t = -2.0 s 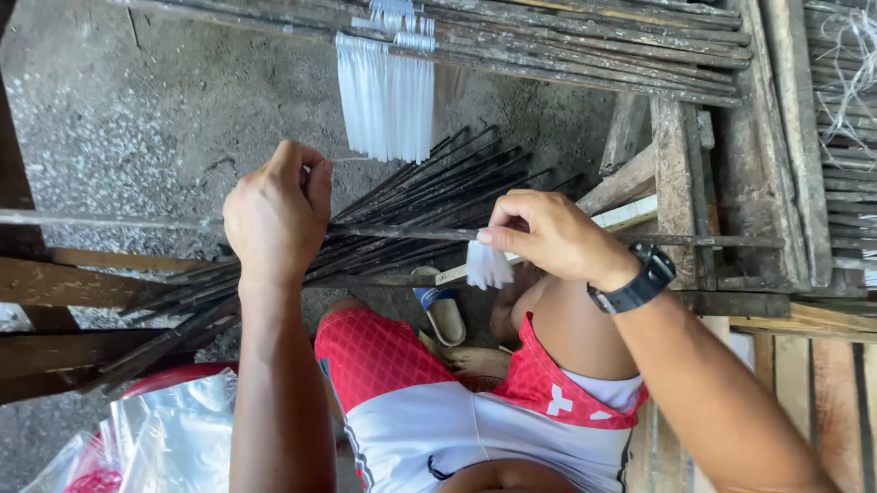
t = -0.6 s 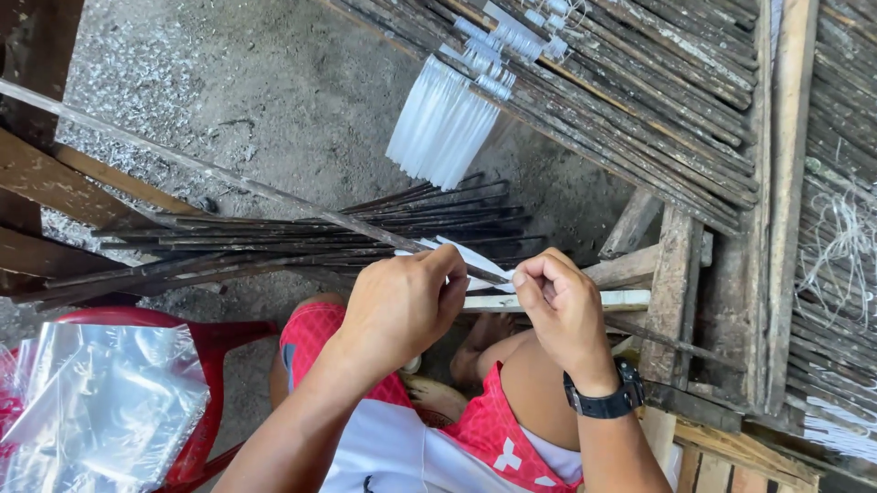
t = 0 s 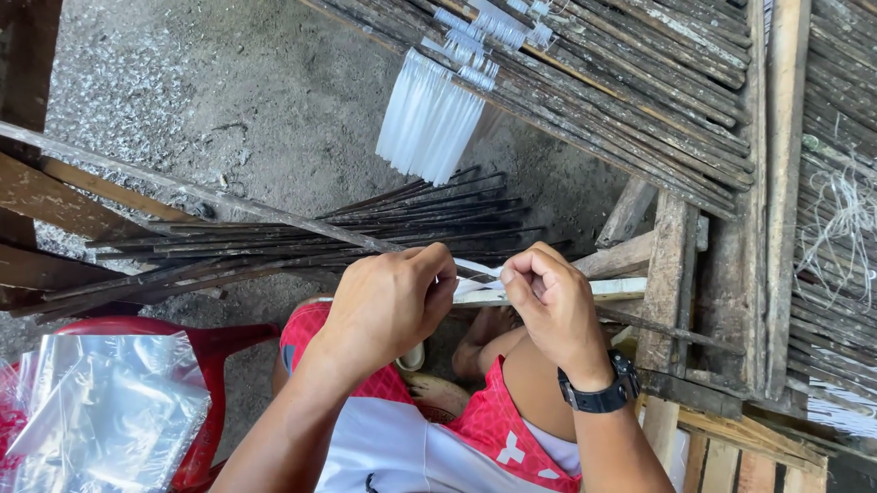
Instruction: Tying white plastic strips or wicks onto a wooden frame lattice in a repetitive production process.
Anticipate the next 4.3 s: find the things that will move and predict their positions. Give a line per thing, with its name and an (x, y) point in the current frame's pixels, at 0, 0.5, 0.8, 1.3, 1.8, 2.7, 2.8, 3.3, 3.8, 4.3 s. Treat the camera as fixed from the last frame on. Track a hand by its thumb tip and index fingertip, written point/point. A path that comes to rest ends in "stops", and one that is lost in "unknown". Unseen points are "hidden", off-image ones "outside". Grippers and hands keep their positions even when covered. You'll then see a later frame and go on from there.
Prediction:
small bundle of white candles: (471, 282) (472, 313) (483, 282) (478, 312) (484, 286) (475, 308) (476, 312) (486, 286) (483, 298) (480, 312)
left hand: (444, 286)/(437, 284) (448, 285)/(439, 289) (461, 289)/(449, 291) (455, 288)/(446, 292) (468, 277)/(461, 284) (467, 284)/(470, 281) stops

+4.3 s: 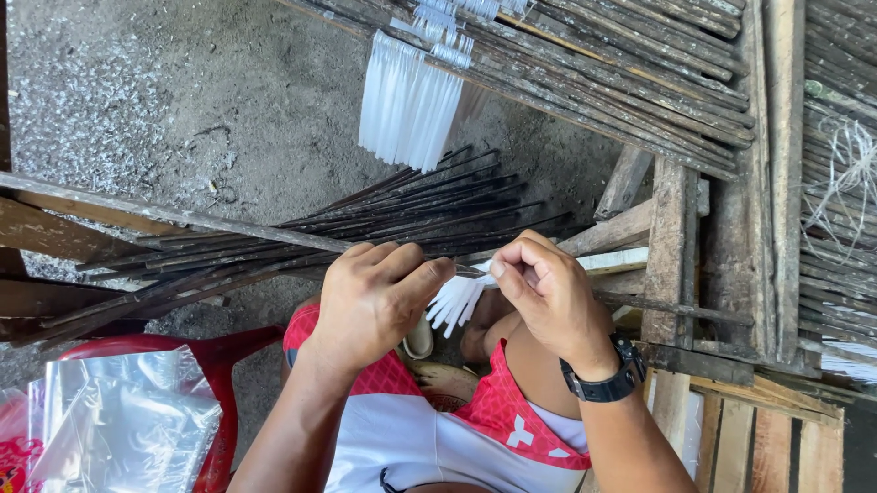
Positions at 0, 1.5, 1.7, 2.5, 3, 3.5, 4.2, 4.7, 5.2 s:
small bundle of white candles: (456, 299) (453, 286) (450, 293) (428, 285) stops
thin white string: hidden hidden (493, 263) (517, 260) (569, 276) (551, 247) (537, 241) (542, 249) (544, 242)
left hand: (443, 273)/(448, 271) (483, 270)/(483, 275) (484, 269)/(481, 269) (402, 278)/(394, 280) (559, 271)/(563, 277) (560, 251)/(558, 255) (527, 250)/(521, 254) (535, 261)/(536, 270) (532, 255)/(538, 239)
right hand: (495, 261)/(493, 271) (516, 259)/(509, 265) (502, 261)/(502, 268) (553, 250)/(546, 258) (585, 262)/(583, 270) (523, 268)/(520, 263) (550, 234)/(540, 238) (558, 233)/(547, 234) (558, 229)/(546, 231)

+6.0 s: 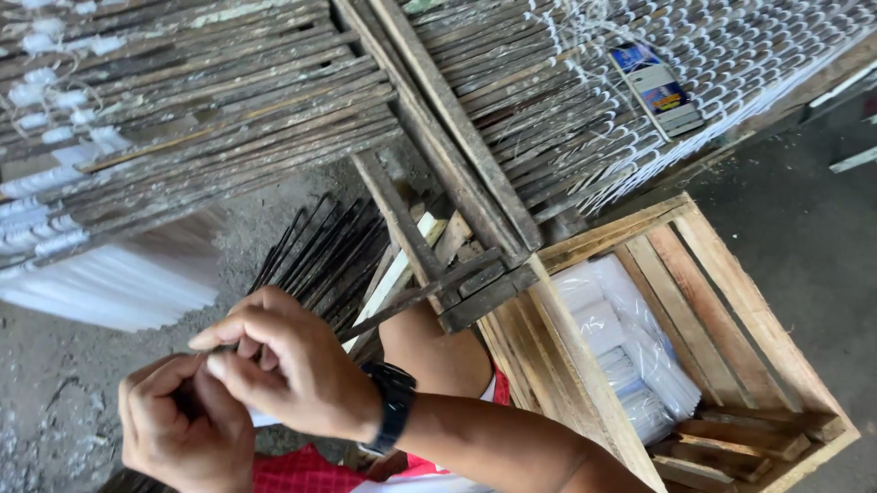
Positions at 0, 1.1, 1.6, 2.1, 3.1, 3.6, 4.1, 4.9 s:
left hand: (189, 353)/(196, 364) (195, 386)/(206, 382) (179, 471)/(177, 479) (211, 474)/(209, 476) unknown
right hand: (216, 359)/(201, 344) (251, 450)/(232, 458) (218, 436)/(218, 458) (224, 432)/(233, 443) unknown

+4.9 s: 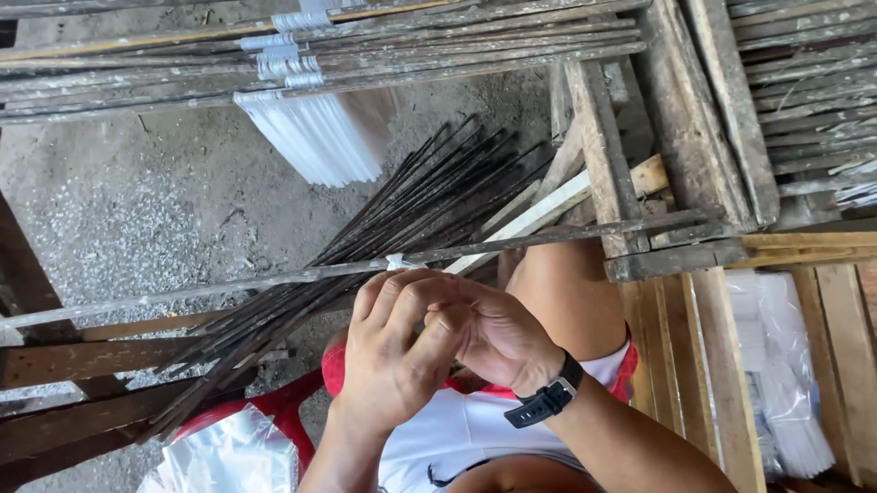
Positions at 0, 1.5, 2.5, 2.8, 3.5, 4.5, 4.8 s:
thin white string: hidden (418, 302) (429, 317) (432, 320) (430, 313) (436, 267) (435, 261)
left hand: (450, 309)/(460, 312) (408, 305)/(408, 307) (416, 268)/(413, 274) (407, 263)/(414, 274) (408, 259)/(419, 272) (425, 276)/(420, 268) (411, 263)/(405, 264)
right hand: (445, 284)/(450, 295) (427, 296)/(431, 297) (435, 282)/(435, 286) (439, 267)/(435, 271) (423, 266)/(430, 263) (446, 260)/(450, 266) (470, 250)/(467, 262)

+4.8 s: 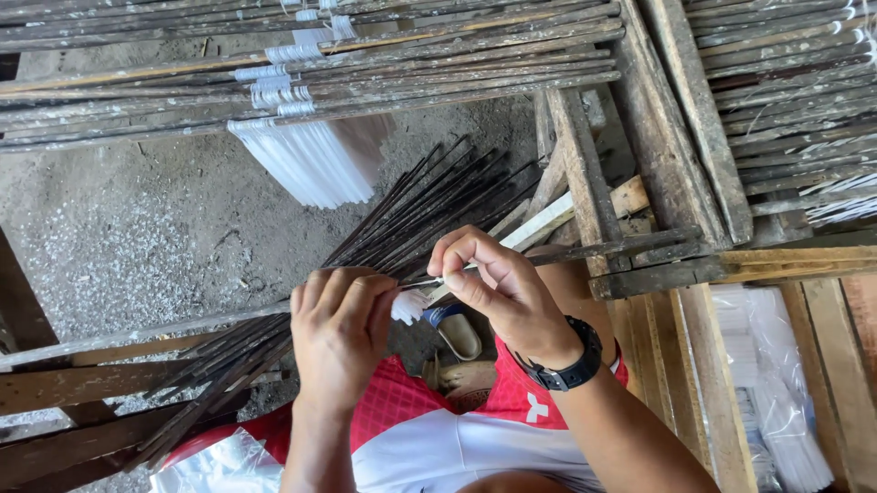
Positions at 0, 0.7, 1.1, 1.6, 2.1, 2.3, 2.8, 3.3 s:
long thin wooden rod: (281, 308) (281, 308) (281, 308) (281, 308) (389, 250) (388, 239) (407, 166) (401, 158)
small bundle of white candles: (407, 305) (407, 305) (407, 305) (407, 305) (428, 274) (412, 274) (414, 204) (405, 205)
thin white string: (418, 283) (440, 279) (445, 271) (436, 247) (414, 262) (408, 233) (394, 170) (400, 142)
left hand: (396, 286)/(391, 286) (419, 292)/(417, 292) (443, 298)/(444, 280) (442, 276)/(435, 235) (400, 254)/(393, 245) (397, 248)/(387, 241) (390, 175)/(377, 176) (393, 163)/(378, 163)
right hand: (450, 272)/(449, 284) (464, 266)/(460, 275) (463, 268)/(460, 274) (459, 258)/(460, 266) (520, 262)/(514, 251) (607, 246)/(609, 224) (635, 208)/(630, 214) (635, 222)/(636, 240)

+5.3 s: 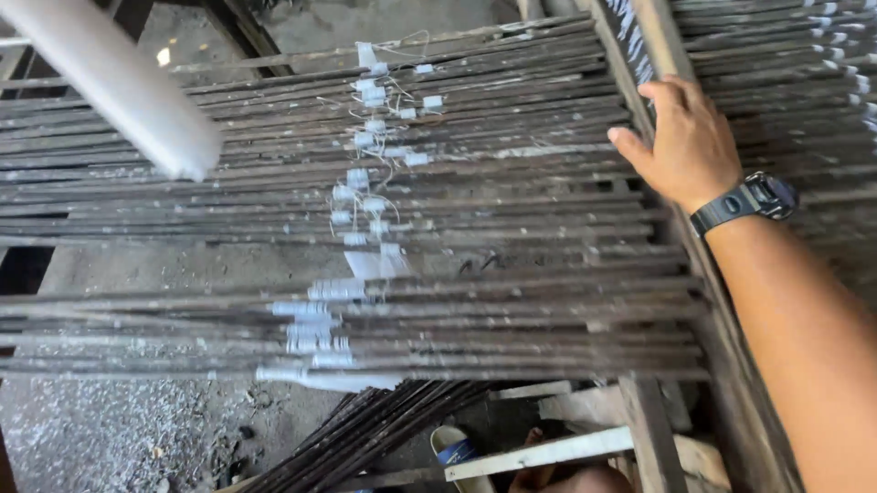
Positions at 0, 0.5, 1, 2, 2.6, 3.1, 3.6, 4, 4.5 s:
long thin wooden rod: hidden hidden outside (418, 21) hidden hidden hidden hidden hidden
small bundle of white candles: hidden hidden outside (403, 43) hidden hidden hidden hidden hidden
right hand: (619, 134)/(646, 87) (578, 137)/(608, 92) (573, 126)/(604, 82) (572, 131)/(603, 86) unknown

